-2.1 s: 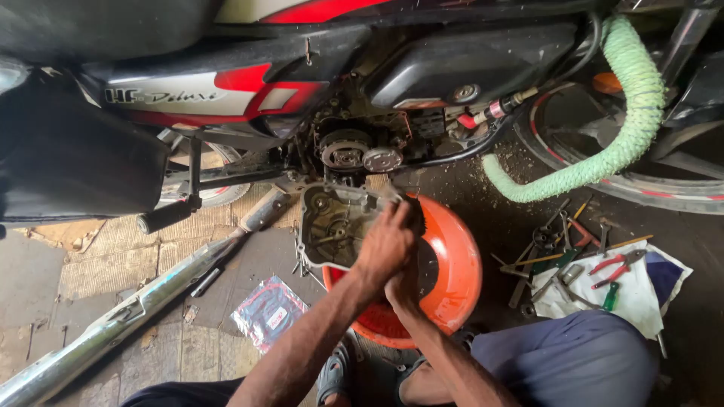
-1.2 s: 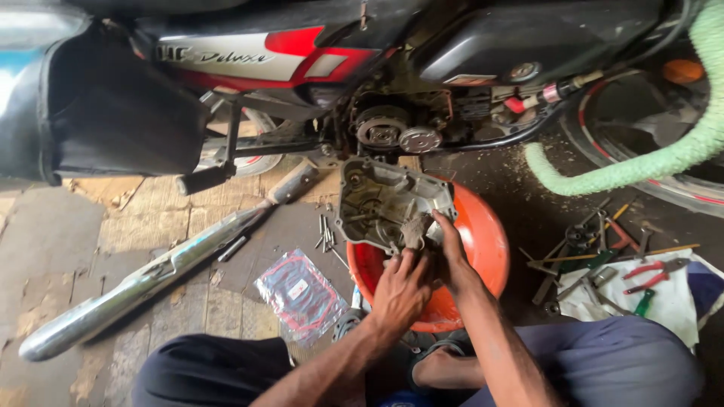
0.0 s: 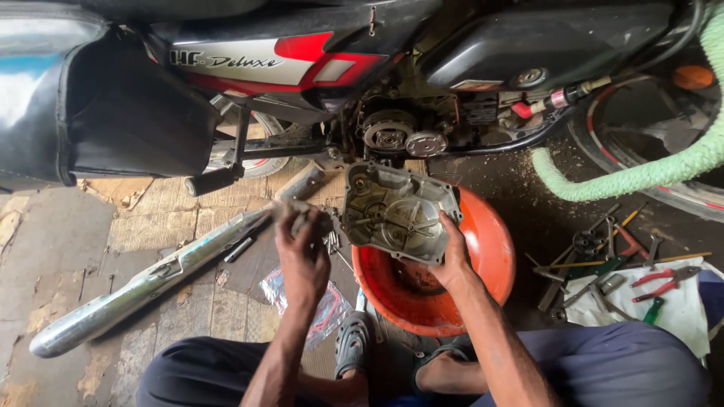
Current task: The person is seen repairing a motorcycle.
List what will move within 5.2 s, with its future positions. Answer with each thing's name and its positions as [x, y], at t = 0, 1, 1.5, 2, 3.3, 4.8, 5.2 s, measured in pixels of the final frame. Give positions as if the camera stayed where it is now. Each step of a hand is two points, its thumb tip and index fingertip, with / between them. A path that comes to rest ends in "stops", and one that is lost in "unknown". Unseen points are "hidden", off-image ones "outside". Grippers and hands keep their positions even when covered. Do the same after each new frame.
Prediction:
metal clutch cover: [398, 213] [395, 211] [399, 209] [396, 207] [391, 212] [380, 209] [382, 208]
dirty grey rag: [301, 218] [412, 271] [418, 270] [421, 273] [460, 212] [404, 148] [410, 154]
left hand: [318, 235]/[318, 210] [389, 257]/[392, 255] [345, 244]/[349, 233] [358, 236]/[367, 220] [360, 233]/[348, 221] [355, 225]/[326, 212] [351, 224]/[327, 211]
right hand: [443, 212]/[430, 219] [449, 212]/[419, 220] [452, 213]/[447, 218] [465, 226]/[429, 229] [445, 205]/[449, 201] [402, 167]/[397, 141] [433, 197]/[412, 170]

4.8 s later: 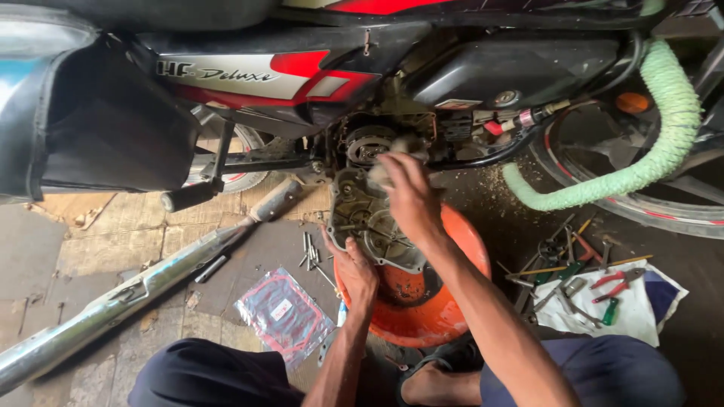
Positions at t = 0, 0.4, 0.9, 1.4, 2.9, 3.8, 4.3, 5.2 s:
metal clutch cover: [373, 222] [375, 221] [388, 224] [389, 229] [387, 220] [394, 218] [393, 221] [403, 219]
dirty grey rag: [396, 162] [399, 167] [458, 250] [367, 177] [434, 298] [422, 299] [422, 300] [426, 303]
left hand: [349, 238]/[319, 226] [346, 237]/[321, 225] [355, 235]/[331, 218] [357, 233]/[335, 216] [340, 224]/[338, 211] [121, 314]/[120, 300] [105, 335]/[101, 309] [298, 270]/[301, 271]
right hand: [394, 180]/[389, 155] [422, 208]/[401, 183] [464, 215]/[483, 195] [372, 189]/[357, 181] [449, 259]/[433, 282] [432, 254]/[424, 250] [431, 255]/[422, 251] [441, 259]/[434, 253]

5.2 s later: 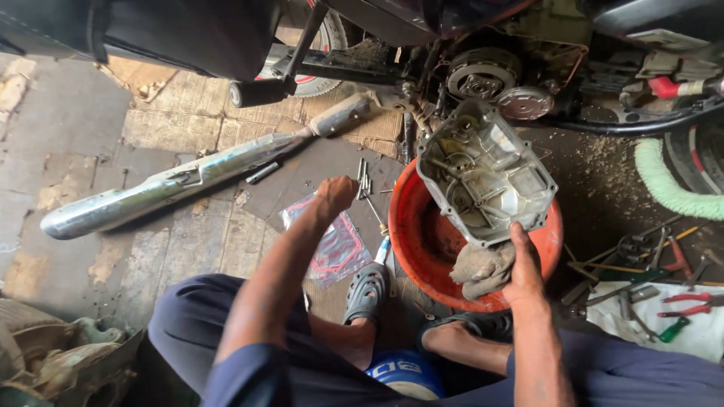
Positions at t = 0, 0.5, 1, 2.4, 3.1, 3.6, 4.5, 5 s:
metal clutch cover: [484, 173] [492, 164] [494, 168] [478, 199] stops
dirty grey rag: [482, 268] [479, 264] [473, 261] [466, 274] stops
small dark scraper piece: hidden hidden hidden [432, 248] [469, 180] [470, 185] [471, 180] [446, 166]
left hand: [347, 195]/[350, 197] [361, 186]/[362, 188] [360, 185]/[356, 189] [429, 250]/[430, 223] [461, 189]/[475, 183] [464, 192]/[479, 193] [461, 188]/[481, 186] [446, 177]/[451, 179]
right hand: [518, 228]/[505, 219] [513, 227]/[500, 221] [518, 222]/[498, 214] [488, 245]/[485, 246] [489, 244]/[484, 240] stops

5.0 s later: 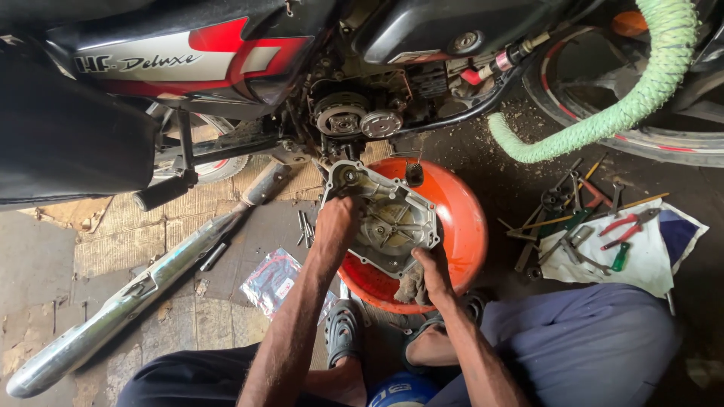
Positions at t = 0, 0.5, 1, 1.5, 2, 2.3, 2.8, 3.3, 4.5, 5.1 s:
metal clutch cover: [380, 217] [379, 221] [382, 219] [349, 240] [252, 259] [246, 249] stops
dirty grey rag: [412, 286] [412, 286] [419, 284] [403, 301] [374, 305] [358, 301] [372, 239] [376, 254] [382, 271] [379, 270]
blue and white sealant tube: [344, 289] [344, 289] [344, 289] [344, 289] [344, 289] [344, 289] [344, 289] [344, 289] [286, 307] [281, 300]
left hand: [353, 207]/[360, 207] [352, 202]/[352, 207] [337, 215]/[337, 212] [315, 248]/[316, 242] [225, 278]/[225, 288] [228, 272]/[254, 272] [348, 245]/[321, 251] [363, 257]/[363, 251] [302, 304]/[297, 311] [284, 330]/[287, 332]
right hand: [416, 250]/[414, 246] [414, 252]/[413, 247] [418, 248]/[428, 219] [401, 259]/[397, 255] [368, 266]/[365, 259] [374, 283]/[363, 264] [387, 244]/[373, 217] [394, 240]/[392, 223] [388, 258]/[385, 240] [386, 259]/[383, 240]

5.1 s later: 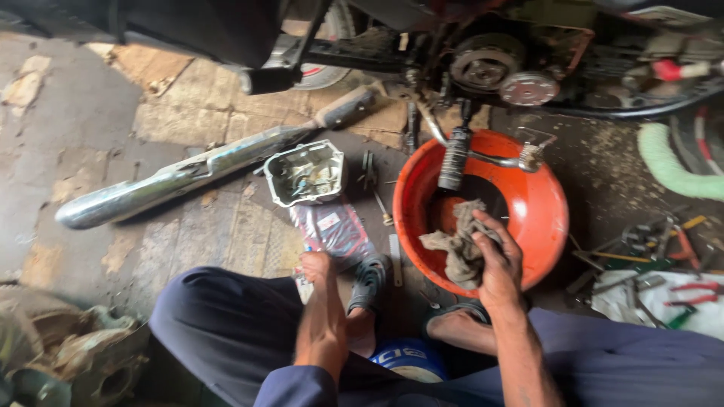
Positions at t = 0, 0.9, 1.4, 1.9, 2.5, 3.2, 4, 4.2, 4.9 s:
red gasket in plastic packet: [333, 231] [379, 190] [511, 249] [651, 396] [594, 204] outside [635, 134] [629, 125] [634, 118]
blue and white sealant tube: [324, 232] [327, 216] [411, 238] [466, 267] [442, 161] [427, 116] [517, 148] [526, 137] [514, 141]
left hand: [307, 259]/[309, 262] [346, 208]/[351, 204] [435, 250]/[430, 240] [468, 285]/[487, 252] [447, 175]/[452, 166] [448, 124]/[435, 117] [563, 162]/[547, 141] [571, 151]/[556, 129] [544, 150]/[544, 131]

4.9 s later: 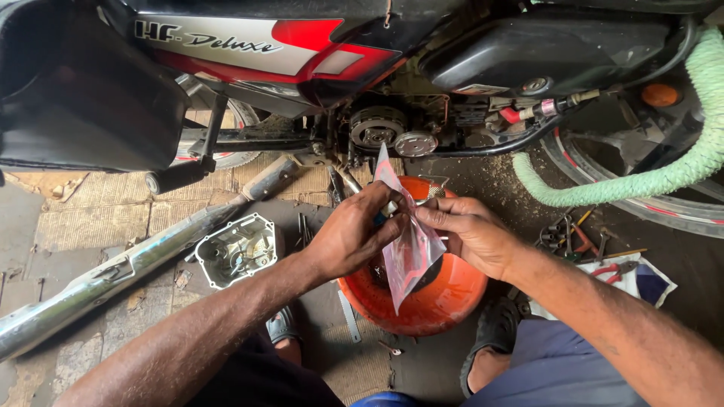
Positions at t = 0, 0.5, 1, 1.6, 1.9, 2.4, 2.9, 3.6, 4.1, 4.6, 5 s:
red gasket in plastic packet: [404, 232] [404, 228] [407, 240] [414, 236] [416, 232] [413, 237] [424, 240] [420, 218] [424, 248] [424, 257] [428, 257]
blue and white sealant tube: [385, 213] [396, 229] [387, 228] [393, 231] [384, 231] [391, 232] [406, 234] [383, 216] [388, 207] [398, 214] [403, 228]
left hand: [402, 223]/[400, 205] [398, 238]/[399, 221] [412, 244]/[402, 230] [413, 239]/[401, 233] [407, 238]/[398, 231] [415, 239]/[403, 230] [411, 245]/[411, 226] [404, 222]/[397, 218] [404, 213]/[397, 203] [429, 226]/[414, 209] [414, 238]/[407, 224]
right hand: [426, 211]/[414, 214] [430, 224]/[424, 226] [422, 230]/[414, 236] [431, 221]/[439, 215] [454, 212]/[455, 208] [427, 228]/[430, 211] [427, 229]/[433, 220] [461, 187]/[464, 190] [431, 220]/[437, 215] [428, 224]/[432, 208] [432, 226]/[433, 222]

